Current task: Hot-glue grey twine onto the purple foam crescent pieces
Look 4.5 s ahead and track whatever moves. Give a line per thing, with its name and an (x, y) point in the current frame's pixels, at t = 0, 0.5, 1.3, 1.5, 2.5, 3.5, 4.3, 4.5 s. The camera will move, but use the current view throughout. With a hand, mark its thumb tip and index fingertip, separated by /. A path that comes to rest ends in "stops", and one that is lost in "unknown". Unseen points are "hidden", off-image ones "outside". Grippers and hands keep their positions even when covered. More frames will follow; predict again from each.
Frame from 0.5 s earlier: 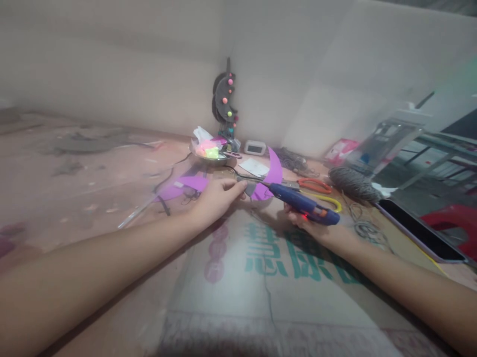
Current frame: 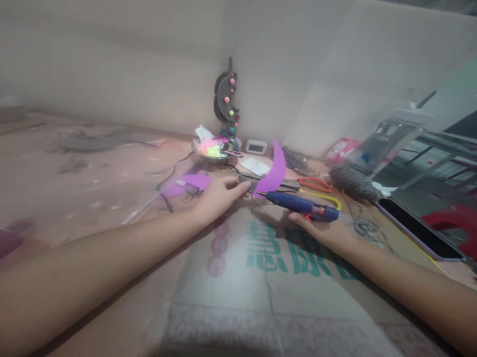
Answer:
right hand: (288, 212)/(295, 215) (287, 211)/(294, 212) (287, 213)/(298, 217) (286, 212)/(296, 215) (284, 213)/(295, 217) (283, 211)/(295, 215) (285, 208)/(290, 208) (285, 207)/(290, 206)

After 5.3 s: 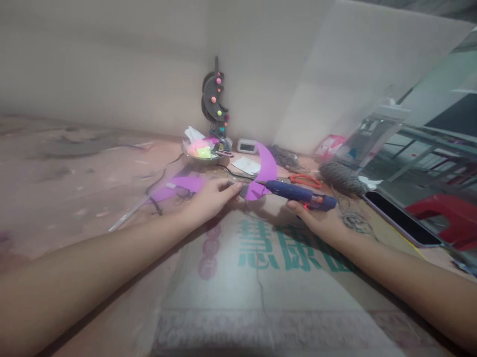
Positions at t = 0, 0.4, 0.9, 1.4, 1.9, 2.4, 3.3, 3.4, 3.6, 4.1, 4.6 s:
blue hot glue gun: (301, 194) (292, 204) (316, 135) (253, 153) stops
purple foam crescent with twine-wrapped tip: (267, 171) (261, 171) (271, 174) (268, 174) (259, 166) (266, 174) (271, 197) (271, 197) (272, 204) (289, 220) (304, 223)
grey twine strand: hidden (253, 208) (260, 218) (258, 216) (252, 205) (247, 208) (264, 189) (264, 189) (263, 192) (285, 189) (281, 207)
left hand: (244, 184)/(237, 198) (241, 181)/(234, 195) (246, 188)/(245, 197) (245, 186)/(242, 199) (240, 179)/(238, 194) (245, 187)/(239, 201) (248, 197)/(244, 209) (248, 197)/(243, 211) (250, 202)/(247, 214) (257, 217)/(254, 225) (258, 222)/(254, 230)
right hand: (285, 200)/(289, 204) (279, 212)/(289, 212) (306, 140)/(302, 147) (256, 160)/(259, 157) (261, 195)/(257, 195) (253, 210)/(249, 212) (271, 186)/(267, 186) (271, 186)/(267, 187) (269, 188)/(264, 190) (283, 174)/(285, 176) (277, 172)/(278, 176)

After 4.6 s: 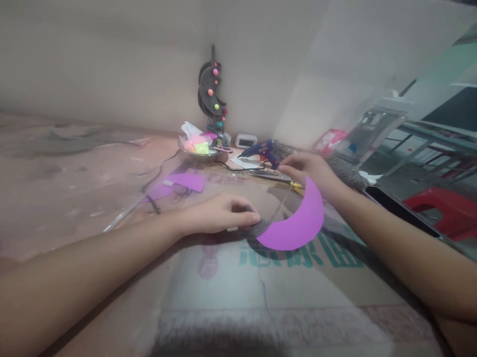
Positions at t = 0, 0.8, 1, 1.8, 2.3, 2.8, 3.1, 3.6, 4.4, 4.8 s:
purple foam crescent with twine-wrapped tip: (307, 220) (284, 190) (289, 194) (272, 164) (274, 166) (270, 165) (270, 167) (273, 166) (271, 162) (269, 163)
grey twine strand: (282, 203) (258, 189) (259, 192) (257, 199) (255, 197) stops
left hand: (260, 220)/(255, 227) (254, 190)/(240, 203) (256, 195)/(243, 206) (252, 192)/(245, 205) (252, 197)/(249, 205) (250, 193)/(246, 203) (251, 194)/(247, 203) (251, 195)/(248, 204) (250, 193)/(245, 202) (247, 191)/(245, 202)
right hand: (278, 168)/(279, 172) (259, 188)/(259, 194) (257, 191)/(258, 195) (264, 183)/(265, 196) (255, 196)/(257, 206) (254, 197)/(257, 206) (259, 193)/(259, 206) (260, 190)/(260, 204) (253, 199)/(257, 207) (253, 202)/(256, 207)

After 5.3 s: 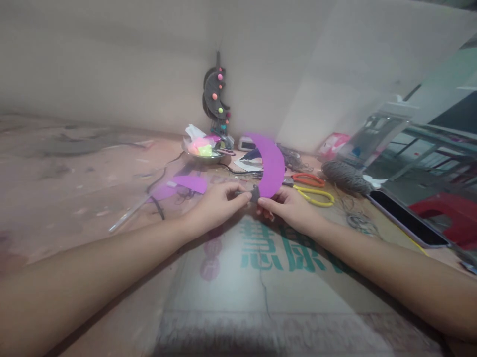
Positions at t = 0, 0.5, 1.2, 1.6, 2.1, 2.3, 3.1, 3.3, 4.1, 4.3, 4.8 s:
purple foam crescent with twine-wrapped tip: (274, 165) (275, 172) (273, 170) (285, 163) (263, 226) (261, 226) stops
grey twine strand: (256, 199) (259, 202) (258, 201) (261, 197) (263, 185) (267, 191) (267, 193) (267, 192) (266, 198) (265, 198) (262, 200)
left hand: (250, 195)/(246, 206) (252, 203)/(250, 211) (251, 200)/(250, 208) (252, 192)/(249, 203) (244, 188)/(239, 202) (244, 187)/(239, 201) (241, 190)/(237, 203) (240, 189)/(235, 202) (242, 191)/(240, 203) (243, 190)/(240, 203) (256, 196)/(250, 208)
right hand: (256, 200)/(260, 209) (260, 196)/(265, 208) (264, 190)/(264, 205) (264, 191)/(267, 201) (273, 187)/(271, 180) (270, 184)/(271, 187) (274, 182)/(274, 187) (277, 190)/(273, 190) (275, 190)/(273, 197) (274, 185)/(269, 194) (263, 196)/(265, 205)

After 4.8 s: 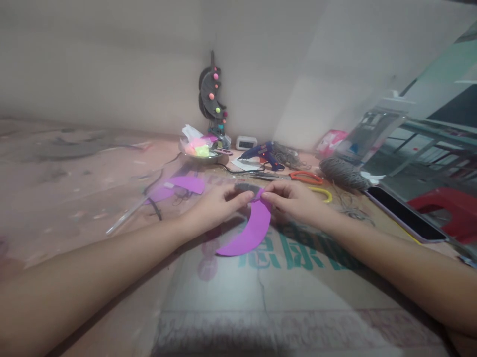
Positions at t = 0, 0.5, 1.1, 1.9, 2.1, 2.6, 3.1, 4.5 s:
purple foam crescent with twine-wrapped tip: (256, 227) (252, 229) (253, 225) (254, 220) (257, 223) (258, 193) (251, 146) hidden
grey twine strand: (259, 199) (266, 201) (277, 202) (286, 193) (287, 188) (284, 205) (271, 187) hidden
left hand: (252, 195)/(248, 207) (245, 193)/(241, 208) (245, 189)/(240, 202) (243, 187)/(234, 197) (244, 189)/(236, 198) (243, 162)/(234, 171) (217, 119)/(213, 131) unknown
right hand: (260, 195)/(262, 204) (275, 200)/(274, 205) (289, 179)/(284, 177) (311, 190)/(316, 198) (309, 181)/(313, 184) (284, 187)/(266, 178) (286, 219)/(289, 221) (306, 179)/(289, 168)

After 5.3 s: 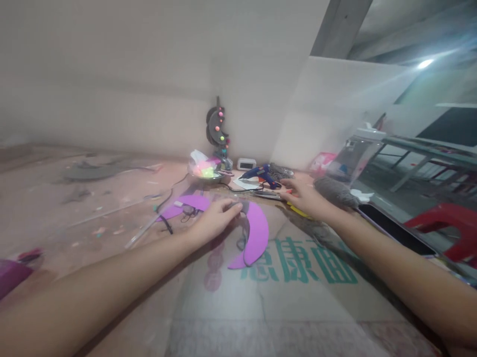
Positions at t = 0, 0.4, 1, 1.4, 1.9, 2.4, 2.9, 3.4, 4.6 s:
blue hot glue gun: (260, 174) (260, 172) (285, 165) (294, 199) (278, 210) (266, 219) stops
grey twine strand: (243, 243) (244, 246) (243, 245) (241, 245) (240, 247) (239, 251) stops
right hand: (280, 194)/(280, 182) (260, 181)/(264, 174) (275, 175)/(276, 179) (278, 212)/(276, 214) (279, 217)/(277, 221) (275, 226)/(280, 228) stops

